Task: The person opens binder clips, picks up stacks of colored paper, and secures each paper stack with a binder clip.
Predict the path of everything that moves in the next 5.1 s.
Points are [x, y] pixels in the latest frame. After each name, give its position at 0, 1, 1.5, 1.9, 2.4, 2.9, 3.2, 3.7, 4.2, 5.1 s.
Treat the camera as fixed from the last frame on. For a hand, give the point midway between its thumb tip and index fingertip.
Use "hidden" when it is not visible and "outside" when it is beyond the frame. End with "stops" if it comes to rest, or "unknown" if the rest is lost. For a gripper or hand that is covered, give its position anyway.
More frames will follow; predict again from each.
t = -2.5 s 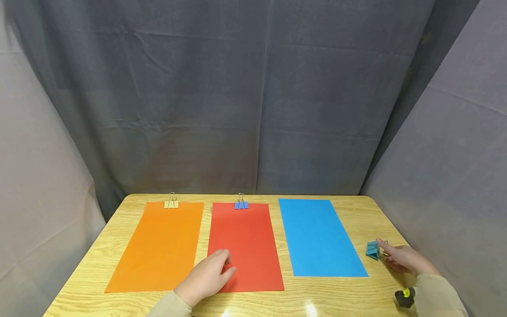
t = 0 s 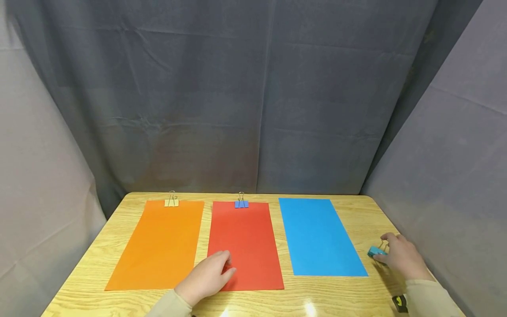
teal binder clip: [376, 253] [372, 251] [374, 253] [374, 250] [373, 243] [377, 244] [379, 244] stops
left hand: [241, 267] [246, 264] [249, 264] [257, 261] [288, 254] [305, 258] [305, 262] [303, 261] [302, 262] [303, 257]

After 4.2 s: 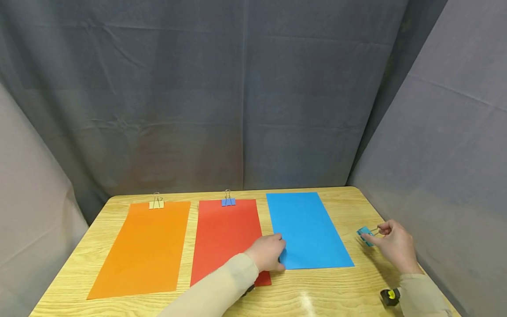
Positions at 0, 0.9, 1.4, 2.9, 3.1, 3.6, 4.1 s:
teal binder clip: [365, 235] [365, 235] [365, 234] [364, 228] [361, 226] [350, 212] [328, 210]
blue paper stack: [305, 230] [305, 229] [305, 228] [301, 228] [301, 224] [288, 241] [271, 252]
left hand: [289, 257] [290, 251] [288, 248] [279, 231] [277, 226] [251, 229] [231, 237]
right hand: [374, 230] [374, 231] [374, 230] [373, 225] [371, 223] [364, 209] [346, 205]

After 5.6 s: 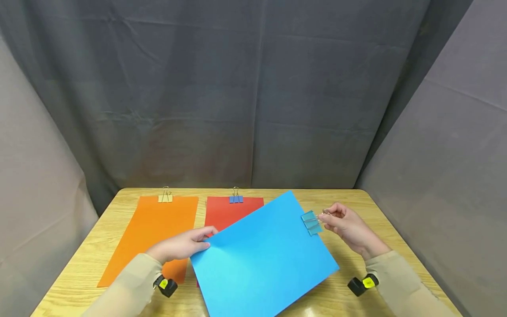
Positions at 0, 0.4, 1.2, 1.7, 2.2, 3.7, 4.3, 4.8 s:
teal binder clip: [311, 223] [306, 226] [306, 227] [304, 225] [303, 223] [300, 216] [309, 203] [314, 196]
blue paper stack: [265, 258] [265, 257] [265, 258] [263, 256] [264, 256] [265, 253] [288, 246] [305, 241]
left hand: [224, 239] [225, 238] [225, 240] [226, 239] [227, 239] [230, 237] [252, 238] [270, 239]
right hand: [328, 214] [323, 217] [319, 215] [318, 212] [318, 211] [335, 204] [355, 200] [366, 203]

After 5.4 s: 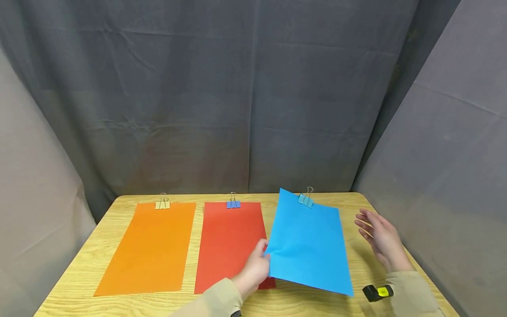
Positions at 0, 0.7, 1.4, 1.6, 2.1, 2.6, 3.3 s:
teal binder clip: [306, 201] [298, 205] stops
left hand: [278, 247] [283, 250] [291, 254] [293, 254] [297, 253] [295, 253] [284, 241]
right hand: [367, 209] [368, 210] [366, 211] [366, 211] [363, 213] [362, 214] [358, 215]

